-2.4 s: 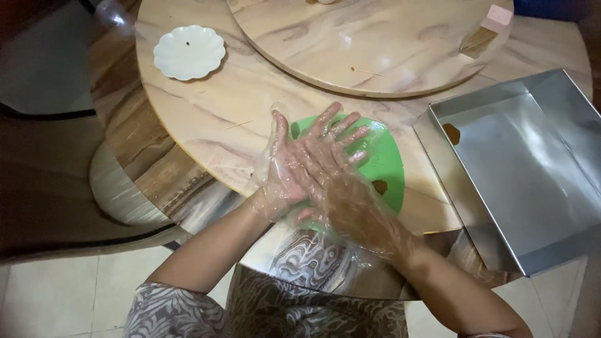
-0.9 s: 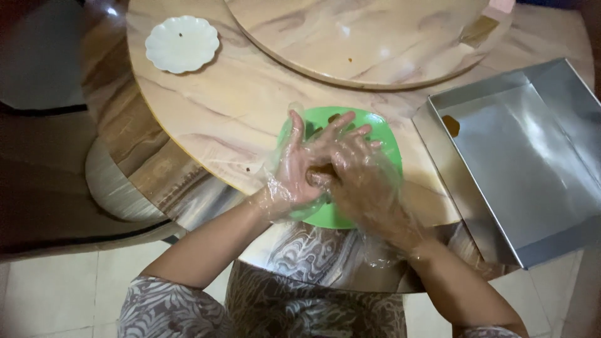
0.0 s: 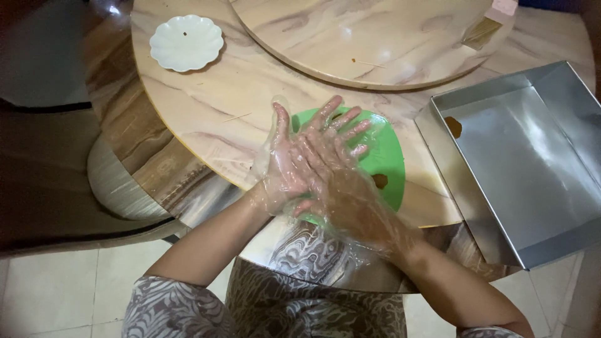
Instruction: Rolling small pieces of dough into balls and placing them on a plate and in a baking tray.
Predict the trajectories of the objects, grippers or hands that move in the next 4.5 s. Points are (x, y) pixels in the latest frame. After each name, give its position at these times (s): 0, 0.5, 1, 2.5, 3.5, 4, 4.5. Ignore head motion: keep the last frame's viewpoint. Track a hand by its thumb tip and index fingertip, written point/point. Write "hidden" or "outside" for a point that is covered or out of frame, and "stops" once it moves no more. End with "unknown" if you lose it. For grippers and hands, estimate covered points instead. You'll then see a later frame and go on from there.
brown dough piece: (311, 153) (305, 145) (309, 150) (333, 155) (293, 145) (301, 151) (310, 158)
left hand: (275, 109)/(338, 96) (266, 105)/(329, 90) (273, 110)/(336, 93) (292, 122)/(354, 117) (265, 106)/(329, 89) (262, 107)/(325, 88) (279, 107)/(343, 95)
right hand: (292, 217)/(289, 159) (294, 218)/(297, 169) (296, 225)/(294, 186) (339, 155)/(343, 146) (298, 214)/(289, 157) (292, 224)/(296, 176) (300, 212)/(296, 177)

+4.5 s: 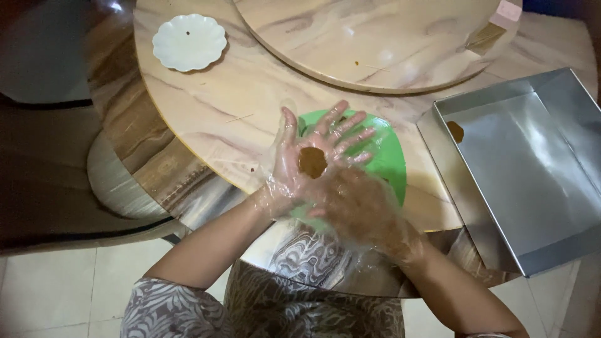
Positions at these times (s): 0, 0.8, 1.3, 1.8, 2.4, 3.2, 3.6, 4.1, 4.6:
brown dough piece: (312, 161) (327, 178) (314, 167) (302, 155) (306, 164) (311, 171) (323, 174) (325, 180) (330, 180)
left hand: (281, 110)/(346, 99) (303, 117)/(365, 114) (296, 123)/(361, 121) (275, 114)/(339, 98) (276, 109)/(340, 96) (278, 117)/(344, 107) (298, 118)/(359, 115) (299, 117)/(356, 112) (300, 119)/(355, 112)
right hand: (302, 216)/(299, 181) (314, 189)/(318, 171) (340, 176)/(335, 167) (296, 214)/(295, 168) (296, 228)/(302, 197) (322, 179)/(317, 150) (312, 187)/(326, 157) (312, 192)/(316, 173) (325, 180)/(320, 168)

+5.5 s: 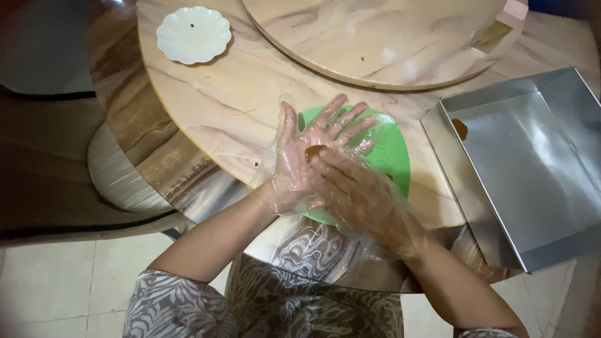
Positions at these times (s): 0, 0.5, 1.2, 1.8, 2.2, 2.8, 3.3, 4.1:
brown dough piece: (316, 153) (328, 170) (325, 149) (322, 160) (320, 169) (344, 177) (561, 106) (478, 123)
left hand: (283, 109)/(343, 94) (298, 116)/(358, 109) (298, 115)/(364, 113) (287, 107)/(351, 97) (292, 109)/(365, 103) (296, 110)/(359, 107) (271, 89)/(334, 79) (269, 83)/(325, 72)
right hand: (313, 206)/(305, 176) (324, 182)/(332, 157) (335, 174)/(323, 169) (300, 220)/(304, 170) (317, 184)/(326, 157) (328, 178)/(336, 163) (570, 94)/(575, 100) (499, 110)/(498, 116)

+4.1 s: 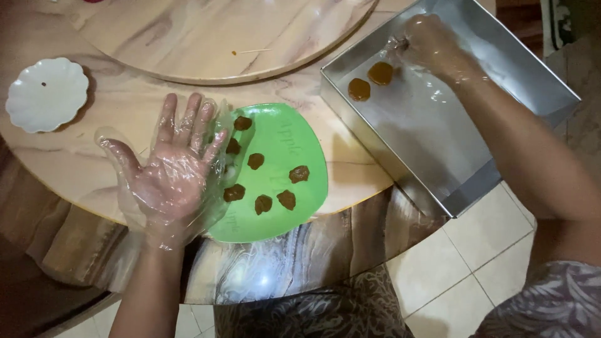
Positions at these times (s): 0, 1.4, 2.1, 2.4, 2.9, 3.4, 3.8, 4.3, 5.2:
brown dough piece: (299, 174) (287, 175) (211, 150) hidden hidden hidden (231, 175) hidden hidden
left hand: (106, 139)/(173, 98) (86, 144)/(146, 99) (130, 134)/(184, 131) (163, 135)/(220, 100) (166, 136)/(223, 104) (161, 133)/(228, 105) (168, 140)/(230, 110) (170, 131)/(243, 113) (168, 137)/(232, 113)
right hand: (397, 53)/(398, 60) (288, 198)/(275, 193) (170, 185)/(161, 177) (202, 169)/(191, 164) (215, 180)/(201, 179) (209, 169)/(223, 163) (234, 168)/(215, 164) (223, 169)/(210, 165) (208, 160)/(205, 157)

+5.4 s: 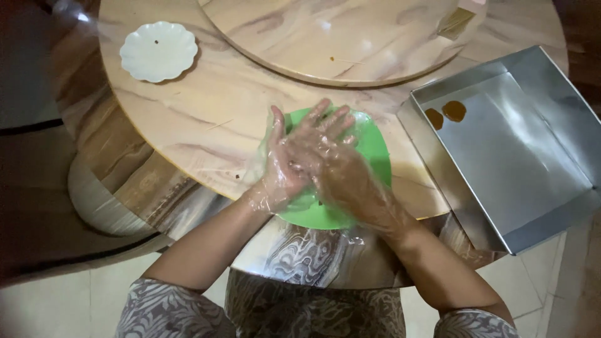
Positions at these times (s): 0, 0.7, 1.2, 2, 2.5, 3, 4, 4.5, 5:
brown dough piece: hidden hidden (301, 161) (309, 157) (310, 143) (303, 159) (306, 158) (301, 150) (309, 163)
left hand: (266, 111)/(326, 98) (276, 111)/(334, 107) (262, 112)/(323, 99) (275, 116)/(329, 109) (284, 114)/(335, 114) (277, 115)/(332, 102) (270, 113)/(329, 108) (269, 109)/(327, 103) (283, 116)/(336, 120)
right hand: (307, 158)/(298, 155) (316, 156)/(308, 153) (296, 171)/(291, 152) (296, 169)/(296, 149) (303, 146)/(309, 135) (294, 164)/(290, 147) (303, 166)/(303, 153) (300, 151)/(298, 137) (297, 152)/(304, 146)

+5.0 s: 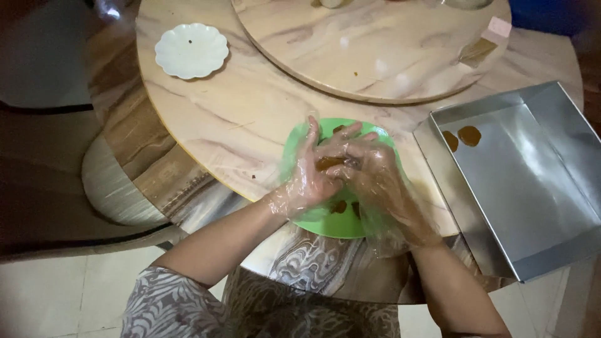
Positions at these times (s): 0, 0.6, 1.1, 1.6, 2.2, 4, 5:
brown dough piece: (329, 163) (328, 159) (328, 156) (329, 154) hidden (344, 165) hidden
left hand: (308, 115)/(358, 124) (307, 103)/(365, 113) (305, 107)/(356, 112) (299, 109)/(359, 109) (295, 104)/(346, 109) (311, 109)/(358, 120) (283, 112)/(335, 92)
right hand: (320, 151)/(327, 146) (326, 157)/(322, 144) (320, 162)/(321, 152) (323, 160)/(324, 143) (329, 157)/(317, 148) (325, 160)/(331, 146) (303, 191)/(309, 166)

